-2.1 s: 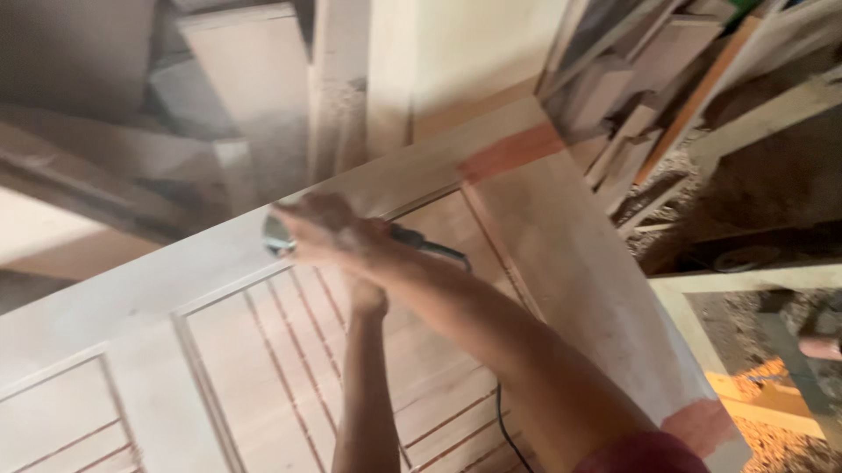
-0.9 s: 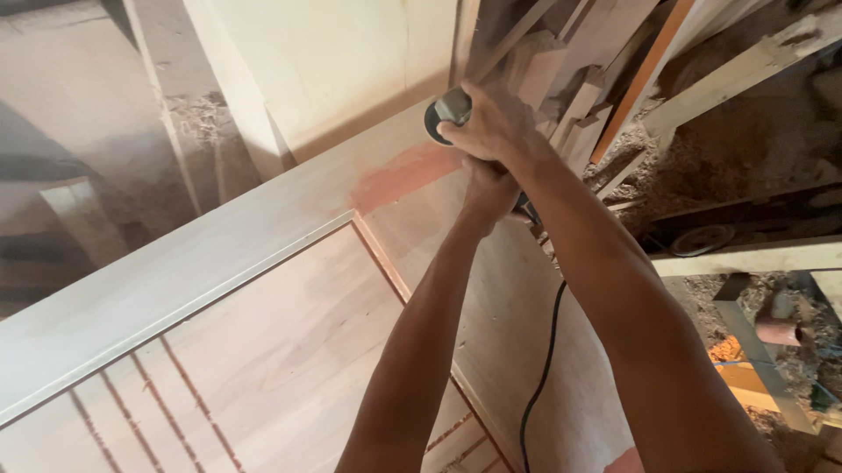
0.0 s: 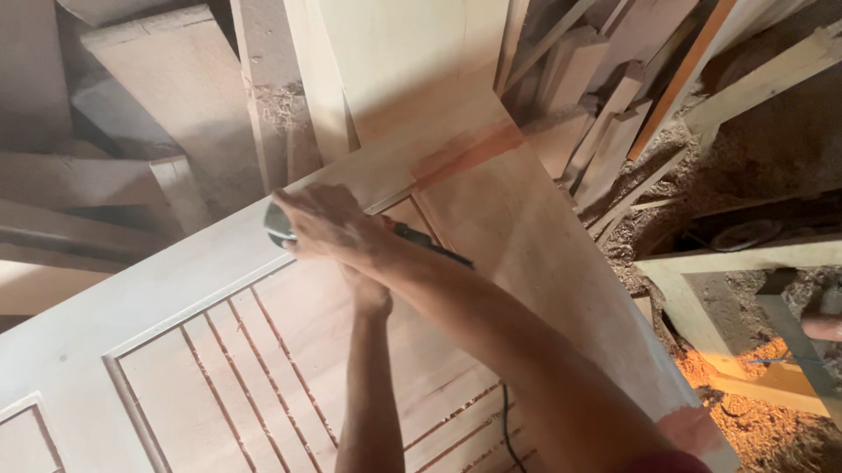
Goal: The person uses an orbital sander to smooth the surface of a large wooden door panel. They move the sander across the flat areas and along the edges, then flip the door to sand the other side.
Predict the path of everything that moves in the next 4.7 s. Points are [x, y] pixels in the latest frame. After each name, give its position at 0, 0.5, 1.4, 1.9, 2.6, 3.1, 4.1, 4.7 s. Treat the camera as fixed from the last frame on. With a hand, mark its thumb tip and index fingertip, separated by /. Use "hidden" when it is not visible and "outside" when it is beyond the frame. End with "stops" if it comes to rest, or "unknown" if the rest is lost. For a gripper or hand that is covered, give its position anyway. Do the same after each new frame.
corded handheld disc sander: [283, 221] [431, 153] [523, 92] [444, 151] [376, 187] [423, 176] [506, 121] [372, 212]
left hand: [380, 238]/[380, 221] [520, 191]/[506, 182] [599, 140]/[592, 135] [535, 191]/[515, 180] [465, 230]/[464, 218] [517, 203]/[513, 195] [585, 168]/[584, 165] [492, 222]/[482, 212]
right hand: [295, 240]/[291, 204] [436, 175]/[437, 120] [520, 113]/[533, 73] [448, 176]/[449, 122] [378, 211]/[382, 160] [429, 201]/[425, 152] [497, 141]/[514, 95] [368, 228]/[364, 197]

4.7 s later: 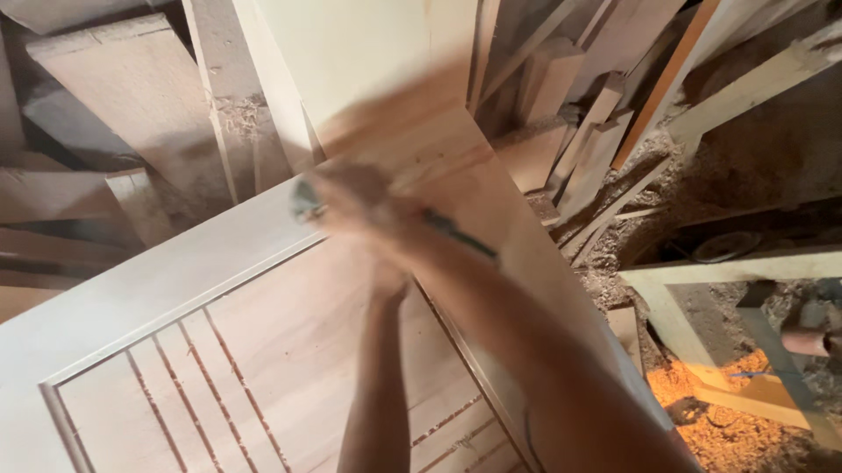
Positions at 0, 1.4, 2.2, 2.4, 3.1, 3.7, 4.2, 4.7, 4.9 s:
corded handheld disc sander: [309, 200] [439, 132] [189, 172] [50, 220] outside outside [112, 131] outside outside
left hand: [437, 220]/[431, 208] [548, 168]/[539, 155] [306, 205]/[282, 181] [185, 230]/[159, 212] outside [78, 239]/[86, 218] [234, 184]/[239, 164] outside outside
right hand: [303, 216]/[302, 183] [428, 154]/[431, 114] [178, 201]/[177, 131] [48, 252]/[31, 179] outside outside [86, 166]/[95, 85] outside outside

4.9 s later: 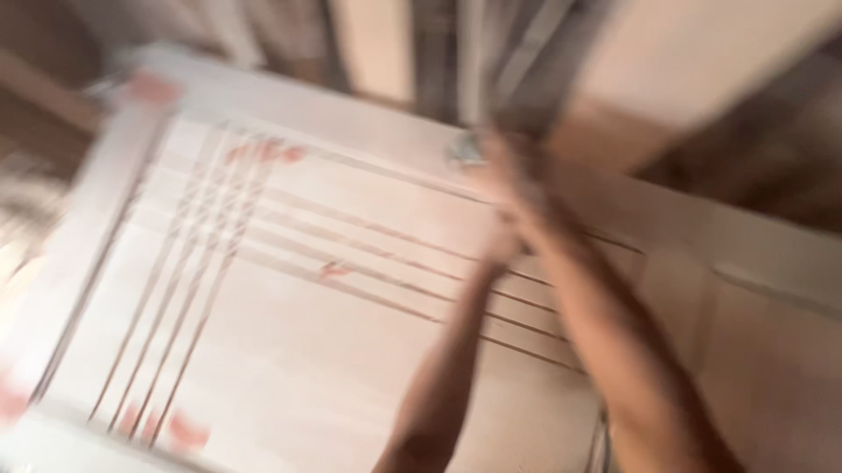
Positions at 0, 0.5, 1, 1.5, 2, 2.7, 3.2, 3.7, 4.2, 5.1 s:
corded handheld disc sander: [467, 154] [573, 152] [649, 155] [508, 121] [640, 200] [611, 151] [516, 127] [374, 144] [458, 160] [657, 171]
left hand: [539, 210]/[527, 192] [648, 223]/[640, 206] [693, 245]/[696, 219] [573, 194]/[569, 176] [716, 286]/[709, 265] [668, 233]/[653, 202] [575, 190]/[556, 170] [442, 197]/[443, 187] [524, 228]/[534, 220] [725, 252]/[698, 229]
right hand: [454, 162]/[471, 128] [558, 167]/[596, 123] [629, 164]/[681, 134] [500, 125]/[533, 97] [628, 221]/[661, 182] [595, 161]/[637, 125] [501, 137]/[534, 102] [362, 157]/[385, 130] [449, 181]/[471, 134] [640, 181]/[689, 148]

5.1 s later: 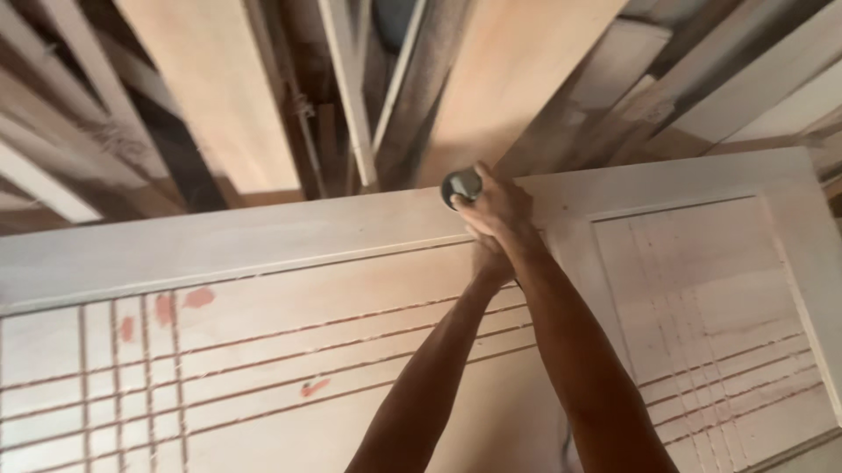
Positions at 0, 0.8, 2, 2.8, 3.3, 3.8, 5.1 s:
corded handheld disc sander: [464, 185] [177, 237] [336, 229] [301, 267] [416, 235] [243, 273] [72, 296]
left hand: [530, 240]/[508, 221] [263, 269]/[245, 257] [408, 279]/[400, 262] [391, 305]/[366, 281] [470, 278]/[446, 263] [319, 308]/[296, 284] [180, 313]/[166, 298]
right hand: [452, 203]/[481, 163] [169, 260]/[190, 214] [319, 248]/[344, 203] [286, 296]/[302, 240] [394, 254]/[417, 219] [219, 287]/[250, 246] [46, 320]/[66, 261]

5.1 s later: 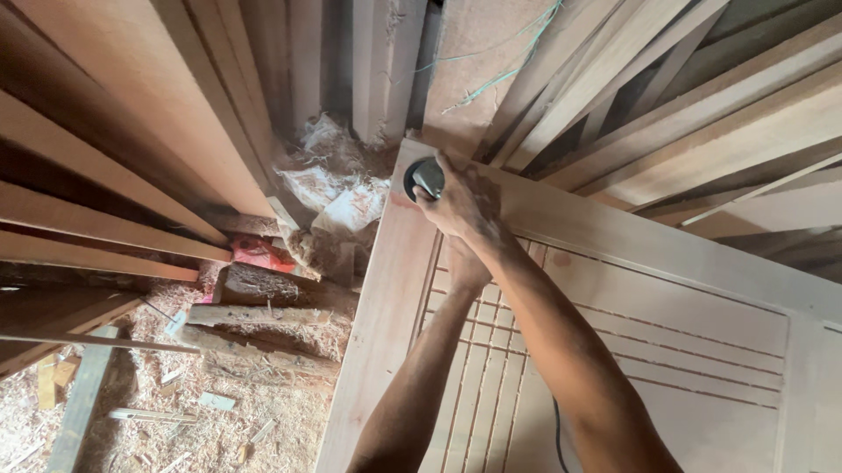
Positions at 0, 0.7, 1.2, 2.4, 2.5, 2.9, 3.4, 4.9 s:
corded handheld disc sander: [428, 179] [535, 195] [426, 156] [602, 184] [596, 183] [459, 144] [388, 187] [324, 328]
left hand: [506, 234]/[484, 211] [577, 264]/[561, 245] [491, 213]/[462, 185] [636, 260]/[618, 240] [627, 260]/[619, 242] [516, 219]/[498, 193] [468, 239]/[440, 220] [407, 435]/[412, 429]
right hand: [418, 195]/[443, 147] [521, 202]/[557, 175] [419, 174]/[447, 129] [583, 193]/[627, 167] [578, 190]/[622, 164] [450, 161]/[480, 125] [397, 216]/[402, 169] [322, 381]/[298, 306]

